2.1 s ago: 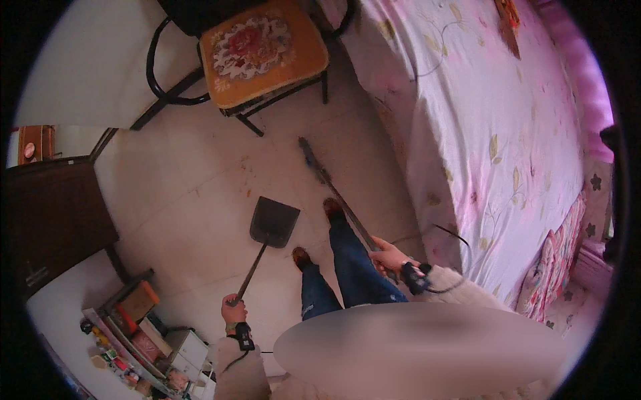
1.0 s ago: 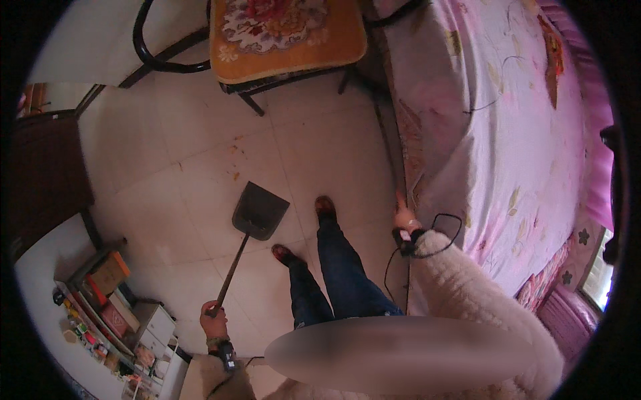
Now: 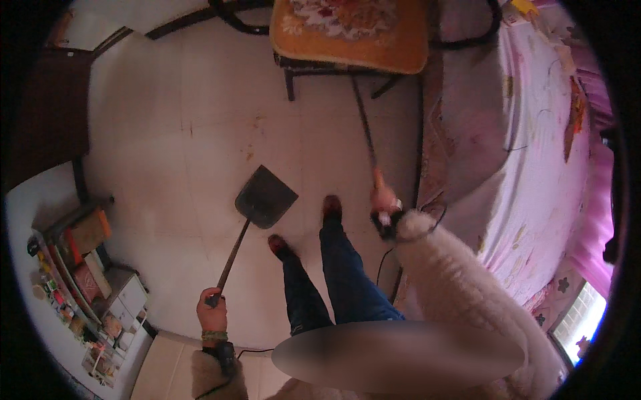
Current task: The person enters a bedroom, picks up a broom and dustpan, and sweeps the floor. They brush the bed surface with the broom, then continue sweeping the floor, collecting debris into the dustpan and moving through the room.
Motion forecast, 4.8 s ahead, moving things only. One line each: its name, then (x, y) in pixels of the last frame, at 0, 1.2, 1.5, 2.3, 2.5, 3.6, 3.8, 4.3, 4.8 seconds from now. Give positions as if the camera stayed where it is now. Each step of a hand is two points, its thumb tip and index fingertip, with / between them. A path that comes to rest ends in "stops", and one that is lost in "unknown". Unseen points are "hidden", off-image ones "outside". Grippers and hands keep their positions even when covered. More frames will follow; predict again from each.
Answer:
long-handled gray broom: (358, 95) (279, 119) (270, 160) (258, 201) (142, 233) (149, 199) (140, 178) (118, 271) (137, 270)
long-handled gray dustpan: (264, 198) (252, 219) (252, 220) (271, 241) (283, 237) (291, 168) (296, 193) (309, 296) (233, 254)
paper cup with yellow box: hidden (518, 10) (518, 10) (518, 10) (518, 10) (505, 53) (405, 158) (308, 326) (227, 281)
left hand: (221, 299)/(218, 292) (226, 288)/(222, 284) (227, 284)/(223, 281) (229, 269)/(236, 271) (213, 256)/(241, 267) (190, 299)/(211, 298) (184, 329)/(207, 334) (186, 378)/(199, 376) (193, 320)/(217, 322)
right hand: (372, 190)/(376, 166) (355, 240)/(351, 220) (339, 255)/(338, 237) (319, 299)/(314, 275) (296, 324)/(281, 297) (499, 85)/(498, 81) (407, 183)/(401, 177) (232, 358)/(239, 350) (231, 396)/(226, 382)

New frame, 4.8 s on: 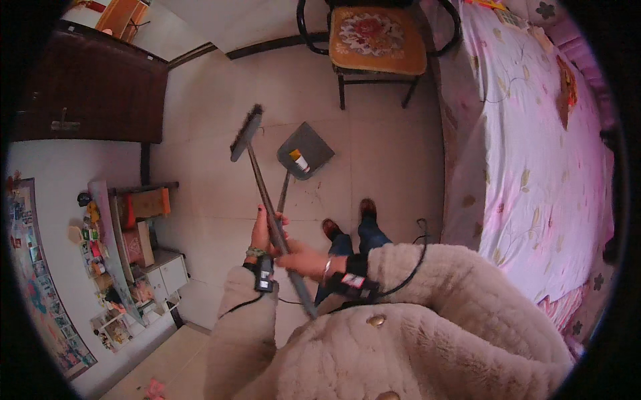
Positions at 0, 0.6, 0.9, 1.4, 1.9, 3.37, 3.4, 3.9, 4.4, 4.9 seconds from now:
long-handled gray broom: (246, 135) (414, 149) (397, 180) (262, 127) (270, 90) (236, 82) (232, 83) (266, 191) (286, 177) (246, 165)
long-handled gray dustpan: (304, 152) (283, 186) (262, 182) (245, 178) (243, 155) (225, 174) (225, 176) (223, 208) (262, 242) (251, 239)
paper cup with yellow box: (299, 160) (285, 193) (261, 187) (241, 182) (240, 155) (223, 170) (223, 172) (222, 204) (260, 237) (249, 232)
left hand: (258, 207)/(275, 218) (242, 233)/(241, 237) (231, 237)/(229, 236) (225, 234)/(224, 233) (224, 223)/(223, 223) (252, 234)/(252, 235) (253, 235)/(253, 237) (281, 267)/(281, 266) (324, 274)/(324, 277) (324, 266)/(324, 267)
right hand: (272, 260)/(270, 254) (417, 218)/(419, 216) (385, 208)/(381, 210) (278, 179)/(282, 174) (281, 127)/(283, 126) (262, 98)/(262, 96) (260, 98)/(261, 96) (315, 121)/(313, 127) (297, 111)/(295, 113) (276, 79)/(271, 88)

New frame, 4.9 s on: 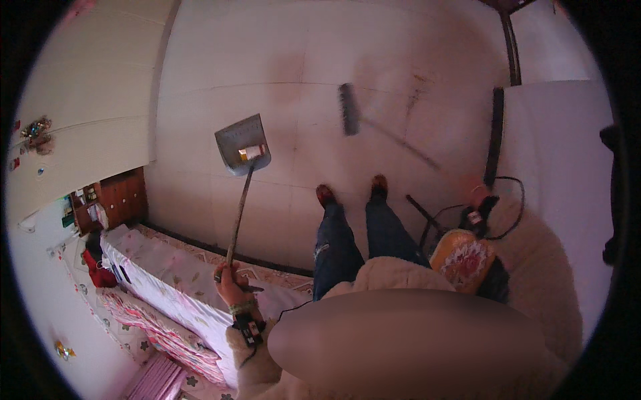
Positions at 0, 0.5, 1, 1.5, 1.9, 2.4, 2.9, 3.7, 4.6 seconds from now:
long-handled gray broom: (350, 112) (276, 177) (361, 78) (255, 144) (360, 43) (227, 54) (328, 7) outside outside
long-handled gray dustpan: (243, 145) (210, 138) (202, 147) (191, 121) (201, 92) (194, 43) (239, 1) outside (404, 12)
paper cup with yellow box: (250, 153) (216, 145) (209, 153) (197, 127) (207, 96) (197, 47) (239, 6) outside (397, 13)
left hand: (225, 267)/(224, 265) (202, 268)/(201, 267) (194, 251)/(194, 250) (182, 236)/(182, 235) (178, 190)/(177, 190) (154, 125)/(154, 125) (174, 50)/(173, 52) outside outside
right hand: (449, 185)/(442, 173) (351, 179)/(358, 176) (444, 149)/(435, 135) (324, 143)/(326, 141) (444, 94)/(435, 78) (302, 79)/(297, 76) (393, 63)/(390, 54) (404, 56)/(402, 44) (487, 48)/(484, 44)

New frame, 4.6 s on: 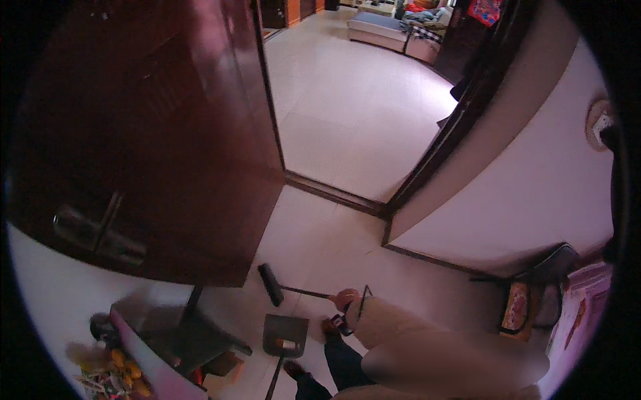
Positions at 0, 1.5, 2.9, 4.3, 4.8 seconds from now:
long-handled gray broom: (271, 285) (271, 213) (320, 263) (414, 275) (419, 269)
long-handled gray dustpan: (284, 336) (290, 305) (302, 322) (314, 317) (319, 317)
paper cup with yellow box: (286, 345) (286, 312) (297, 328) (306, 321) (311, 320)
left hand: outside (269, 374)/(266, 372) (264, 363)/(262, 358) (256, 352)/(258, 347) (262, 356)/(260, 349)
right hand: (340, 302)/(331, 293) (339, 268)/(330, 255) (349, 342)/(347, 327) (413, 387)/(418, 377) (395, 338)/(404, 331)

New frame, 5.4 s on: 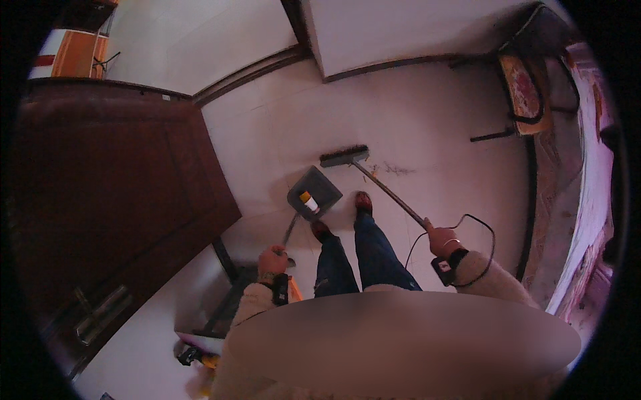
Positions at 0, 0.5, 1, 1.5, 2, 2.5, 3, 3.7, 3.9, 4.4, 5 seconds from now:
long-handled gray broom: (346, 157) (454, 182) (362, 181) (375, 149) (432, 208) (365, 197) (369, 178) (331, 199) (339, 189) (338, 141) (438, 148)
paper cup with yellow box: (309, 202) (318, 198) (310, 204) (311, 204) (314, 207) (312, 209) (307, 208) (304, 211) (308, 210) (313, 189) (312, 211)
left hand: (283, 255)/(281, 249) (284, 252)/(282, 245) (288, 242)/(287, 237) (284, 241)/(284, 236) (282, 242)/(282, 237) (283, 240)/(284, 235) (286, 237)/(286, 233) (285, 237)/(287, 233) (283, 246)/(283, 241) (290, 239)/(288, 235) (293, 266)/(287, 264)
right hand: (435, 241)/(429, 219) (448, 247)/(449, 241) (389, 284)/(396, 263) (404, 249)/(405, 228) (423, 297)/(429, 284) (361, 289)/(371, 267) (383, 277)/(389, 254) (371, 286)/(372, 263) (399, 279)/(399, 257) (397, 228)/(391, 204) (447, 212)/(446, 204)

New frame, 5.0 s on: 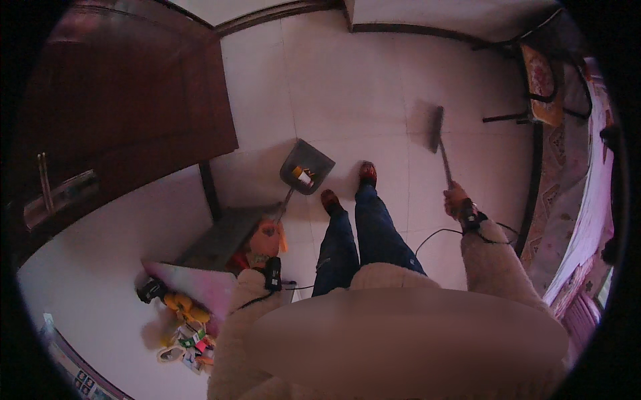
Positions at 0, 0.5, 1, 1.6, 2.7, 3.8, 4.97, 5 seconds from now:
long-handled gray broom: (438, 130) (298, 167) (298, 159) (277, 63) outside outside outside outside
long-handled gray dustpan: (306, 168) (293, 182) (288, 189) (261, 121) (236, 2) outside outside outside
paper cup with yellow box: (302, 176) (291, 189) (287, 198) (261, 131) (236, 8) outside outside outside
left hand: (277, 230)/(272, 227) (272, 235)/(268, 231) (278, 248)/(274, 242) (248, 204)/(245, 198) (204, 76)/(201, 76) (153, 65)/(150, 65) (163, 24)/(162, 26) (160, 30)/(160, 31)
right hand: (440, 196)/(441, 188) (384, 239)/(376, 217) (377, 221)/(369, 200) (400, 175)/(399, 150) (364, 34)/(367, 36) (261, 17)/(265, 18) outside outside

